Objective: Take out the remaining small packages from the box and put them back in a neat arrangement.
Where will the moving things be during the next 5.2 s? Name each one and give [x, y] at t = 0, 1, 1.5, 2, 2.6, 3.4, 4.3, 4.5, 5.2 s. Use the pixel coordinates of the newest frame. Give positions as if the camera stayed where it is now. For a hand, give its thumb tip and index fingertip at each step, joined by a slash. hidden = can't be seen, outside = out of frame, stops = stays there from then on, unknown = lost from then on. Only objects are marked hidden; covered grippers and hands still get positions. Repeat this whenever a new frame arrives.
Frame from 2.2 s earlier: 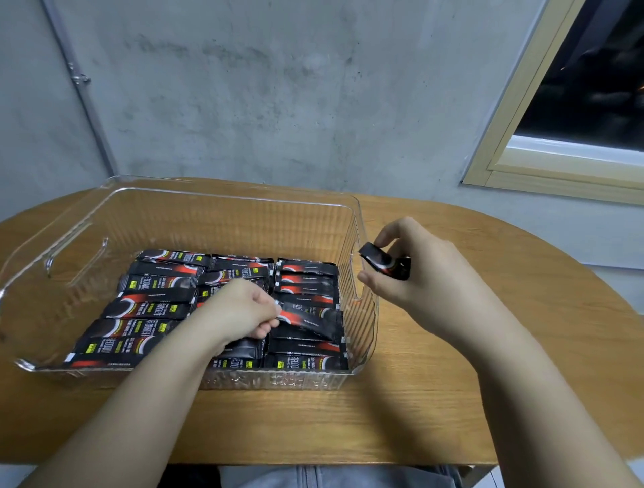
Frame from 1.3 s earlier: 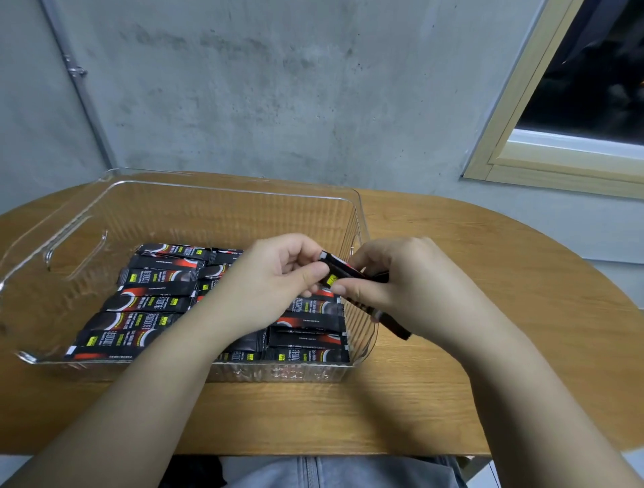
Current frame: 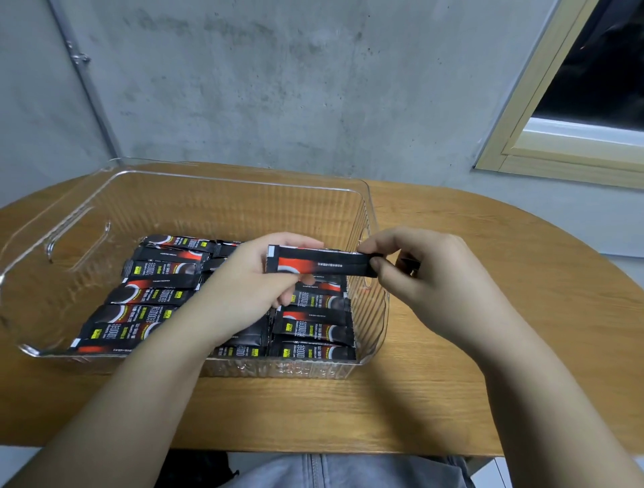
black and red coffee sachet: [321, 262] [312, 337] [321, 348] [311, 349] stops
black and red coffee sachet: [408, 265] [433, 253] [429, 253] [380, 267] [311, 251] [310, 239] [319, 265] [320, 263] [317, 267]
left hand: [297, 271]/[324, 252] [299, 329]/[312, 323] [321, 353]/[331, 345] [377, 278]/[369, 257] [300, 254]/[299, 256] [282, 216]/[281, 228] [315, 273]/[316, 263] [320, 265]/[317, 253] [311, 260]/[327, 241]
right hand: [372, 261]/[354, 259] [387, 242]/[384, 235] [390, 244]/[379, 233] [382, 219]/[374, 196] [364, 234]/[357, 233] [365, 237]/[353, 242] [371, 238]/[353, 244] stops

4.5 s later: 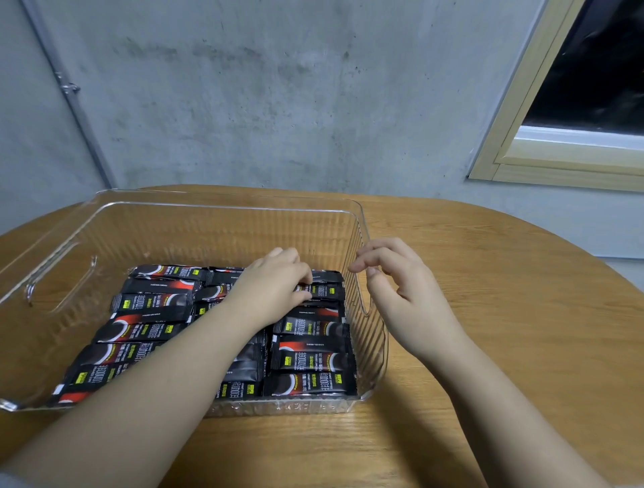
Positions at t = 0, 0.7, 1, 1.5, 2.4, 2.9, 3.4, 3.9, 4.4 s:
clear plastic bin: [193, 300] [193, 300] [193, 300] [193, 300] [193, 300] [193, 300] [193, 300] [194, 304] [270, 280]
left hand: [316, 289]/[313, 276] [306, 285]/[322, 263] [247, 292]/[250, 264] [244, 291]/[257, 285] [245, 279]/[251, 270] [238, 288]/[249, 283] [247, 311]/[260, 301] [250, 311]/[262, 302] [310, 285]/[318, 279]
right hand: [370, 268]/[348, 272] [368, 269]/[347, 273] [365, 267]/[347, 275] [366, 268]/[348, 275] [363, 270]/[348, 278] [367, 274]/[347, 279] [364, 278]/[347, 281] [370, 294]/[354, 240] [424, 269]/[417, 230]

